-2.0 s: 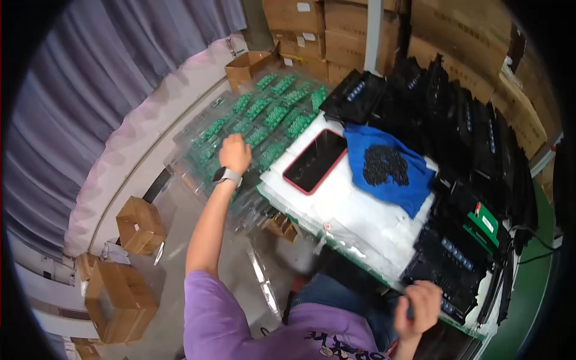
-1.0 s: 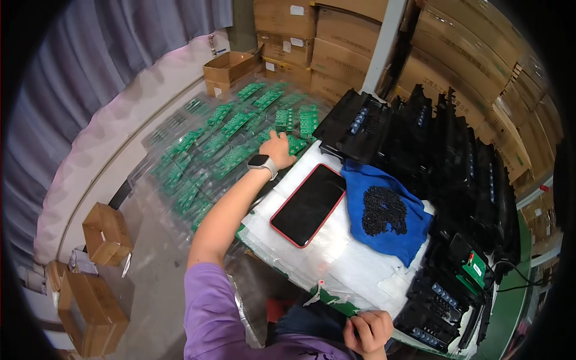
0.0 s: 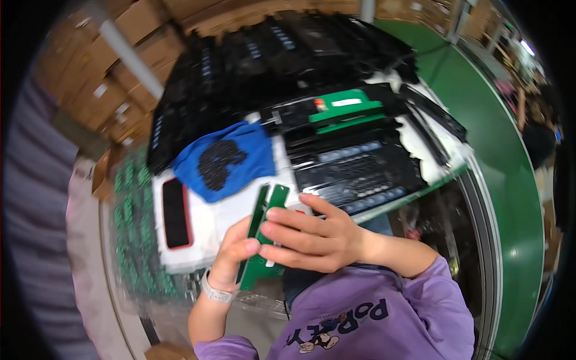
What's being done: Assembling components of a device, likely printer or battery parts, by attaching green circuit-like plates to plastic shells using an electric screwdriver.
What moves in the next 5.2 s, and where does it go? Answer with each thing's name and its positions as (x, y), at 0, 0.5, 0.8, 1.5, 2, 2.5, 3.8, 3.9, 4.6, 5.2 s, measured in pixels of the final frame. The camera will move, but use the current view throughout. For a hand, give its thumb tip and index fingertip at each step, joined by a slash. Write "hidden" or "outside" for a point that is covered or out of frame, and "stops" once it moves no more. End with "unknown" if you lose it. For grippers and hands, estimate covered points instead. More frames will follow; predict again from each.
green circuit board: (256, 220) (371, 185) (347, 166) (350, 164) (351, 164) (353, 165) (359, 154) stops
green circuit board: (267, 243) (302, 175) (297, 178) (306, 193) (306, 193) (307, 191) (288, 171) (287, 171) (371, 199) (371, 201)
left hand: (252, 240)/(275, 211) (323, 191)/(312, 167) (317, 185)/(297, 153) (319, 199)/(303, 163) (320, 199)/(302, 163) (320, 196)/(305, 163) (319, 170)/(311, 142) (320, 170)/(314, 143) (353, 228)/(350, 187) (350, 225)/(357, 202)
right hand: (286, 251)/(269, 246) (394, 196)/(388, 175) (369, 174)/(362, 161) (372, 179)/(370, 160) (370, 177)/(376, 165) (374, 178)/(378, 170) (371, 173)/(368, 158) (368, 179)/(367, 161) (386, 184)/(378, 178) (387, 190)/(384, 178)

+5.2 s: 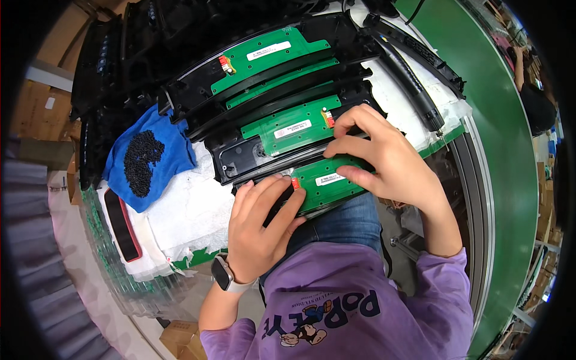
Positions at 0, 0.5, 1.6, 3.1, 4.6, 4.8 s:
black electric screwdriver: (410, 86) (410, 86) (437, 83) hidden hidden hidden
pinch of small black screws: hidden hidden (129, 155) (240, 125) (255, 134) (264, 135)
left hand: (297, 220)/(301, 193) (173, 170)/(164, 163) (118, 153)/(125, 147) (234, 128)/(248, 120) (246, 141)/(255, 131) (252, 141)/(260, 130)
right hand: (345, 171)/(339, 155) (369, 163)/(372, 127) (438, 97)/(428, 70) unknown

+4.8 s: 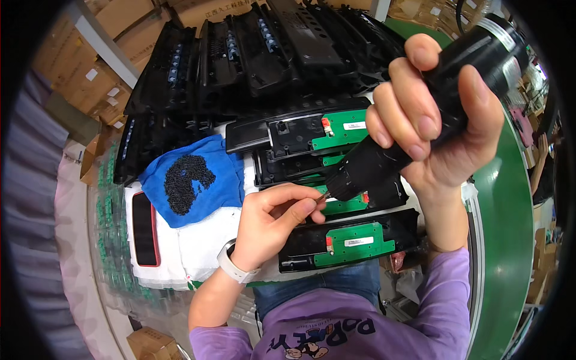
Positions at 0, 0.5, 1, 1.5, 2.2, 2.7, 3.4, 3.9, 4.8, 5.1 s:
black electric screwdriver: (432, 112) (388, 116) (395, 150) (345, 107) (433, 132) (423, 135) (432, 121) (407, 114) (442, 163) (423, 156)
left hand: (310, 201)/(317, 193) (309, 201)/(308, 199) (315, 208)/(311, 204) (318, 208)/(314, 205) (312, 203)/(316, 199) (316, 210)/(315, 204) (303, 193)/(315, 193) (298, 190)/(309, 191) (285, 176)/(321, 173) (297, 184)/(328, 180)
right hand: (474, 72)/(405, 52) (335, 148)/(333, 122) (324, 195)/(329, 152) (294, 144)/(304, 133) (482, 125)/(434, 99) (453, 107)/(416, 94) (382, 144)/(380, 119) (359, 137)/(363, 120) (491, 186)/(457, 142) (466, 178)/(425, 139)

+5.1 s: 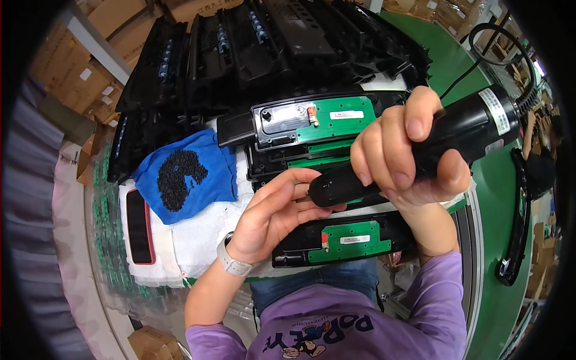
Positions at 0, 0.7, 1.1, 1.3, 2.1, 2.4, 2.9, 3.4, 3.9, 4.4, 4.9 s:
black electric screwdriver: (421, 147) (440, 139) (434, 139) (430, 134) (392, 101) (352, 105) (467, 146) (459, 152) (456, 153) (433, 156) hidden
pinch of small black screws: hidden (306, 192) (309, 191) (310, 195) hidden hidden hidden hidden hidden (297, 204) (296, 211)
left hand: (288, 179)/(321, 173) (304, 197)/(304, 189) (306, 199)/(307, 192) (307, 201)/(308, 192) (337, 259)/(325, 224) (339, 270)/(325, 228) (345, 253)/(333, 221) (280, 197)/(272, 201) (284, 197)/(277, 200) (292, 210)/(291, 201) (292, 217)/(289, 204)
right hand: (468, 171)/(423, 128) (501, 143)/(464, 106) (494, 137)/(458, 102) (482, 118)/(449, 94) (333, 132)/(334, 113) (293, 169)/(301, 141) (516, 201)/(484, 126) (450, 203)/(423, 134) (482, 182)/(437, 119) (507, 150)/(449, 103) unknown

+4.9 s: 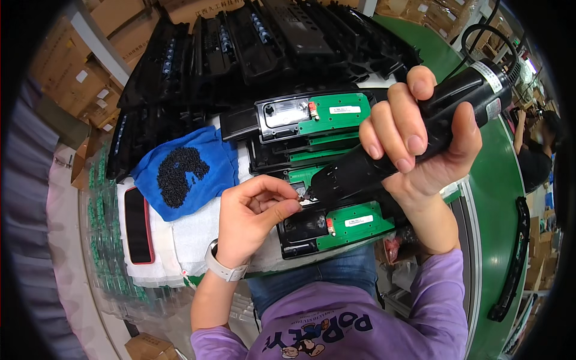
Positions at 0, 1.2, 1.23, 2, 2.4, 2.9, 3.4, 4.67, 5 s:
black electric screwdriver: hidden (390, 121) (390, 121) (380, 130) (416, 132) (403, 133) (416, 103) (401, 107) (460, 131)
left hand: (297, 206)/(294, 193) (179, 174)/(174, 176) (178, 173)/(174, 175) (276, 193)/(276, 191) (286, 198)/(287, 195) (286, 205)/(281, 188) (178, 179)/(169, 172) (217, 168)/(219, 164) (280, 180)/(285, 180)

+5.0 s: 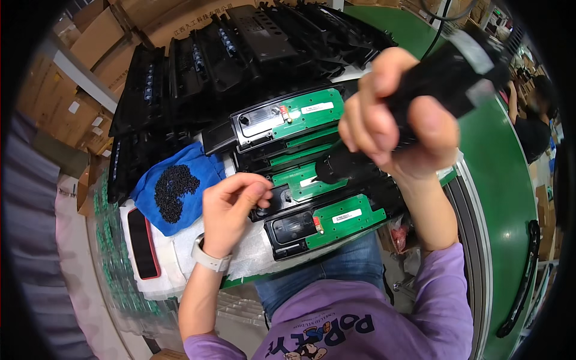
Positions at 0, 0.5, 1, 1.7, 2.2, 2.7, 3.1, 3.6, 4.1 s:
black electric screwdriver: (416, 106) (409, 123) (372, 120) (374, 104) (367, 117) (399, 132) (378, 134) (304, 92) (264, 102)
left hand: (262, 185)/(267, 184) (285, 194)/(288, 194) (297, 217)/(292, 213) (278, 197)/(283, 190) (278, 195)/(284, 190) (282, 209)/(286, 199) (276, 209)/(277, 199) (175, 185)/(160, 180) (161, 187)/(159, 189)
right hand: (425, 106)/(375, 83) (470, 111)/(415, 77) (380, 80)/(351, 90) (329, 125)/(327, 112) (306, 159)/(316, 143) (456, 125)/(397, 94) (418, 95)/(373, 83) (249, 123)/(254, 109) (222, 134)/(240, 134)

